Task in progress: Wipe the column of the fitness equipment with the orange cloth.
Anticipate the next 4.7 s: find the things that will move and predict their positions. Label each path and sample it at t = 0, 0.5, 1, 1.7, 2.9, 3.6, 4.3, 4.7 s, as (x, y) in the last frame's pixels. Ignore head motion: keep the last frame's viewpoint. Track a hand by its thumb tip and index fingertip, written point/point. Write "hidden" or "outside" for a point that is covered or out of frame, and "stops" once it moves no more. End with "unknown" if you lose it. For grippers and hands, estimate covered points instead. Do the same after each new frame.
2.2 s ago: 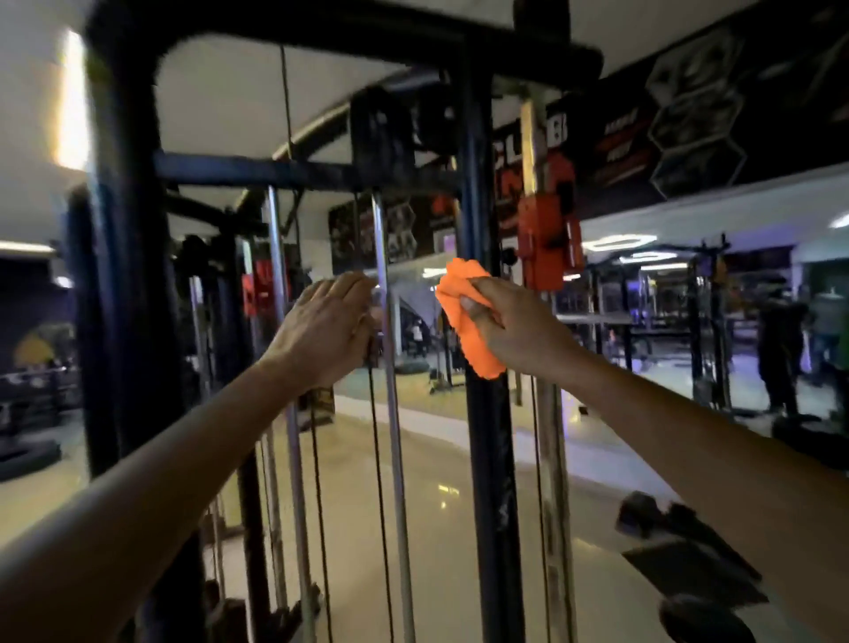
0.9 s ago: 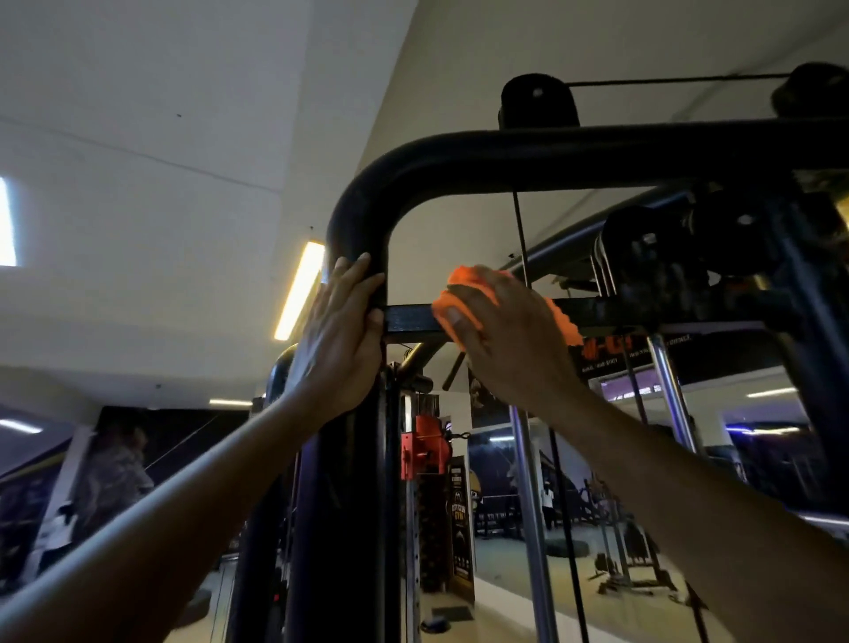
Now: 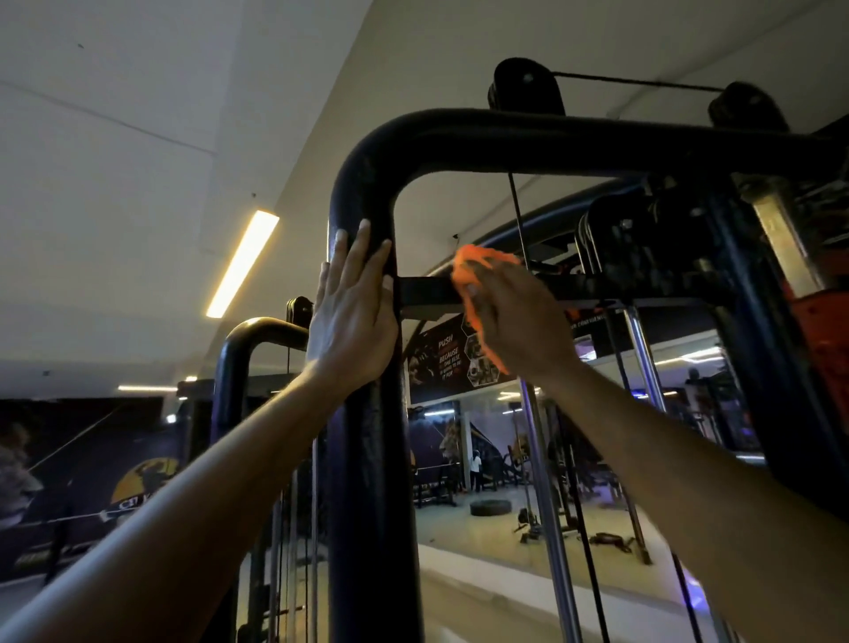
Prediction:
orange cloth: (482, 294) (560, 297) (651, 290) (665, 243) (633, 222) (711, 282) (722, 302) (794, 267)
left hand: (387, 278)/(385, 239) (440, 320)/(431, 271) (539, 312)/(516, 268) (624, 270)/(603, 237) (611, 275)/(590, 241) (664, 284)/(642, 244) (679, 298)/(661, 251) (702, 301)/(684, 258)
right hand: (474, 287)/(471, 264) (553, 289)/(546, 261) (639, 275)/(630, 249) (653, 259)/(647, 222) (614, 234)/(609, 201) (704, 295)/(703, 254) (714, 305)/(703, 267) (790, 266)/(782, 232)

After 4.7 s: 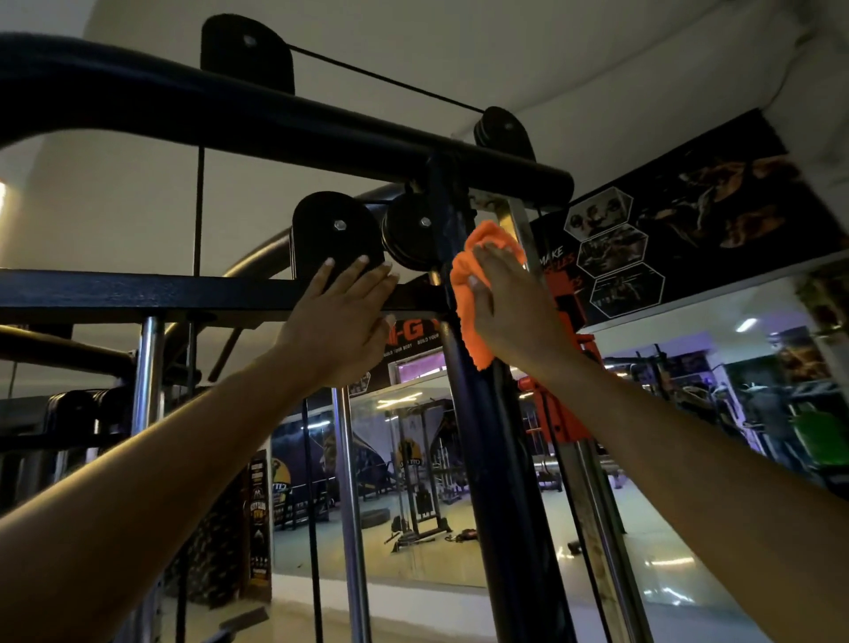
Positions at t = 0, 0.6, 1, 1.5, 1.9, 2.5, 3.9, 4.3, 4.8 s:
orange cloth: (482, 281) (464, 228) (458, 232) (453, 202) (463, 230) (461, 261) (489, 362) (498, 387) (501, 413)
left hand: (391, 313)/(392, 267) (429, 249)/(427, 213) (425, 247)/(417, 212) (426, 250)/(420, 214) (430, 261)/(418, 216) (432, 274)/(423, 233) (455, 335)/(458, 302) (462, 359)/(462, 328) (459, 367)/(465, 337)
right hand: (474, 280)/(474, 245) (443, 234)/(453, 202) (454, 232)/(467, 192) (449, 201)/(455, 166) (457, 236)/(458, 197) (443, 270)/(454, 225) (464, 378)/(487, 311) (476, 385)/(487, 336) (482, 413)/(504, 374)

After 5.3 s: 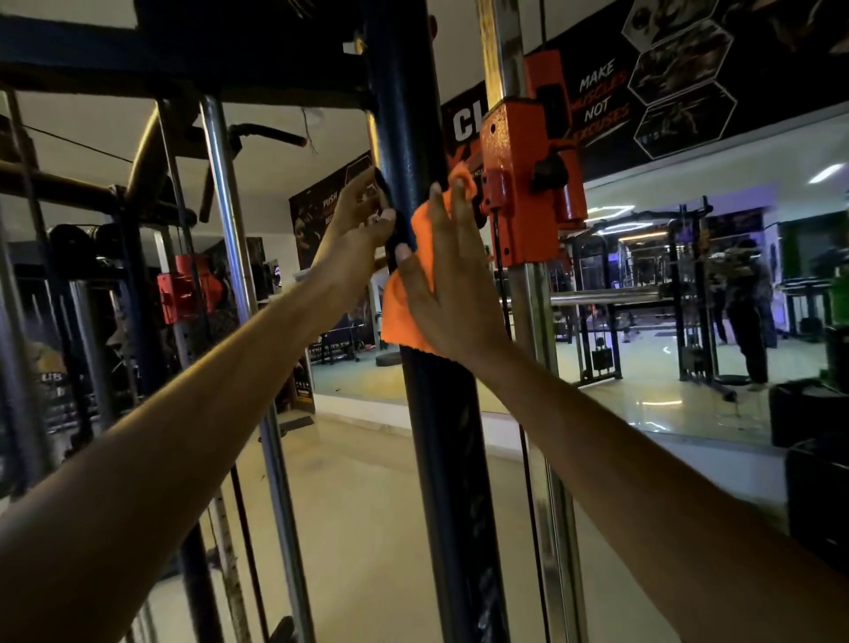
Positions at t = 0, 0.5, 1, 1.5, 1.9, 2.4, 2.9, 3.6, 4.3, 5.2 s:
orange cloth: (427, 262) (429, 303) (434, 347) (441, 393) (447, 442) (457, 501) (464, 552) outside outside outside
left hand: (389, 220)/(380, 176) (390, 248)/(384, 205) (405, 296)/(388, 259) (410, 322)/(393, 286) (418, 377)/(406, 341) (427, 452)/(416, 417) (435, 515)/(429, 479) (440, 581)/(442, 552) outside/(450, 619) outside
right hand: (404, 244)/(444, 186) (408, 294)/(447, 235) (415, 341)/(457, 283) (424, 390)/(466, 336) (428, 434)/(475, 381) (438, 493)/(484, 440) (444, 546)/(493, 492) outside/(499, 616) outside/(505, 640) outside

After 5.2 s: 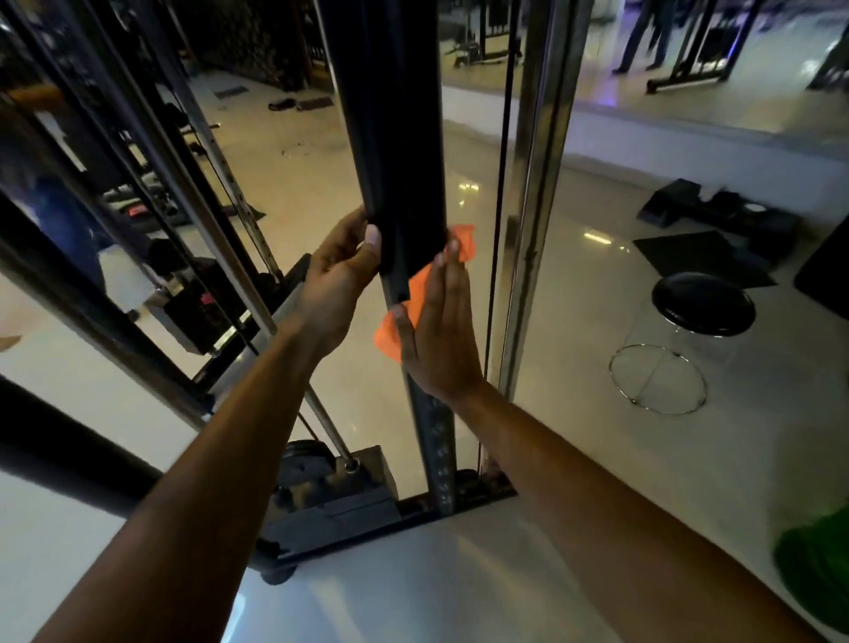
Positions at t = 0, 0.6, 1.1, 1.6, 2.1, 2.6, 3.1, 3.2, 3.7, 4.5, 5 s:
orange cloth: (423, 294) (423, 337) (429, 374) (431, 398) (436, 423) (439, 438) (444, 461) (446, 464) (445, 472) (447, 483) (451, 490)
left hand: (378, 237)/(384, 214) (391, 307)/(383, 273) (400, 331)/(388, 299) (406, 359)/(396, 333) (415, 402)/(409, 375) (416, 418)/(419, 398) (421, 434)/(422, 415) (423, 439)/(422, 421) (425, 453)/(425, 436) (430, 467)/(426, 447) (434, 481)/(427, 458)
right hand: (394, 304)/(440, 251) (409, 335)/(439, 288) (414, 375)/(445, 335) (419, 400)/(447, 369) (423, 427)/(448, 401) (426, 446)/(449, 419) (429, 467)/(450, 445) (429, 469)/(454, 448) (428, 477)/(454, 454) (431, 491)/(451, 476) (437, 497)/(455, 481)

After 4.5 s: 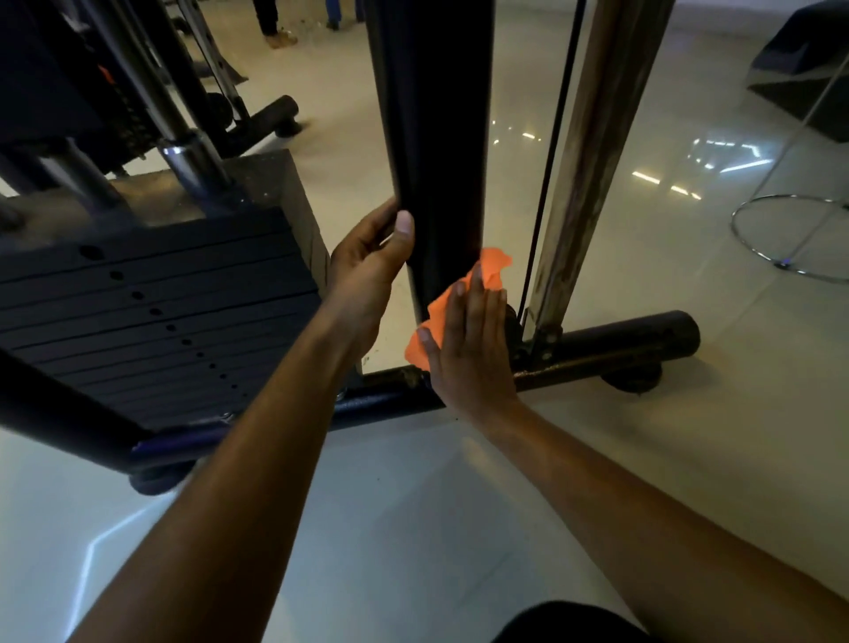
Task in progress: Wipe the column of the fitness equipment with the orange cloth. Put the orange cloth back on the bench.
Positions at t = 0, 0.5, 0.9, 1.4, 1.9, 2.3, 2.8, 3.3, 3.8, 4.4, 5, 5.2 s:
orange cloth: (456, 308) (464, 334) (467, 349) (469, 381) (469, 387) (471, 393) (468, 399) (483, 400) (489, 403) (638, 358) hidden hidden
left hand: (415, 219)/(412, 205) (425, 272)/(416, 253) (422, 302)/(421, 282) (430, 335)/(424, 314) (428, 335)/(426, 320) (429, 336)/(428, 321) (429, 335)/(426, 321) (430, 334)/(427, 322) (431, 336)/(429, 326) (482, 323)/(451, 295) unknown
right hand: (421, 336)/(467, 277) (435, 355)/(476, 304) (434, 369)/(469, 329) (445, 395)/(481, 364) (441, 398)/(481, 366) (439, 399)/(486, 367) (438, 401)/(490, 371) (458, 403)/(495, 372) (473, 406)/(487, 373) (601, 334)/(595, 280) unknown

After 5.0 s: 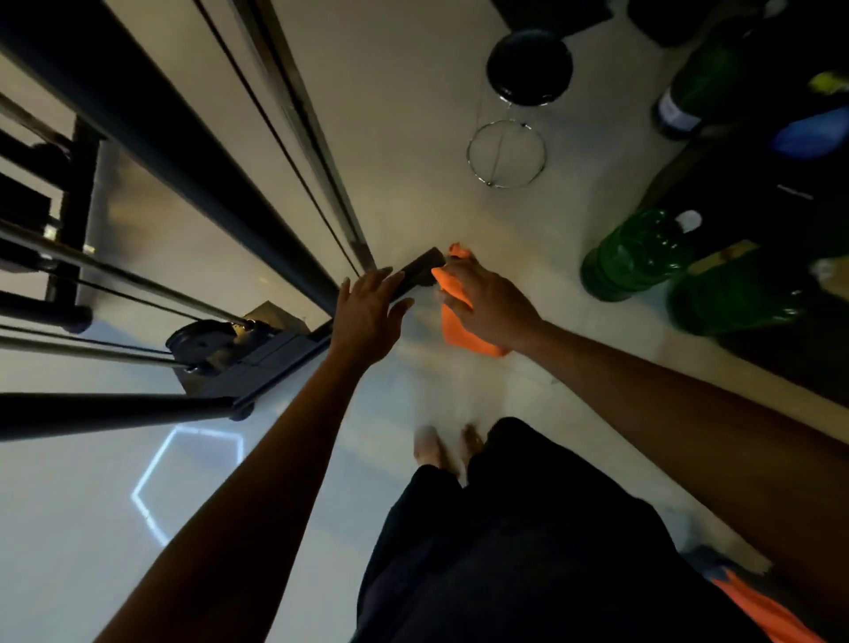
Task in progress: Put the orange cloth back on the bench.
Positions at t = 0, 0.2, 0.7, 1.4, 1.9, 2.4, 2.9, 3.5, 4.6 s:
orange cloth: (462, 308) (502, 289) (614, 145) outside outside outside outside outside outside
left hand: (409, 298)/(399, 269) (449, 280)/(445, 254) (542, 137)/(532, 119) outside outside outside outside outside outside
right hand: (438, 293)/(441, 266) (485, 267)/(493, 243) (601, 123)/(607, 110) outside outside outside outside outside outside

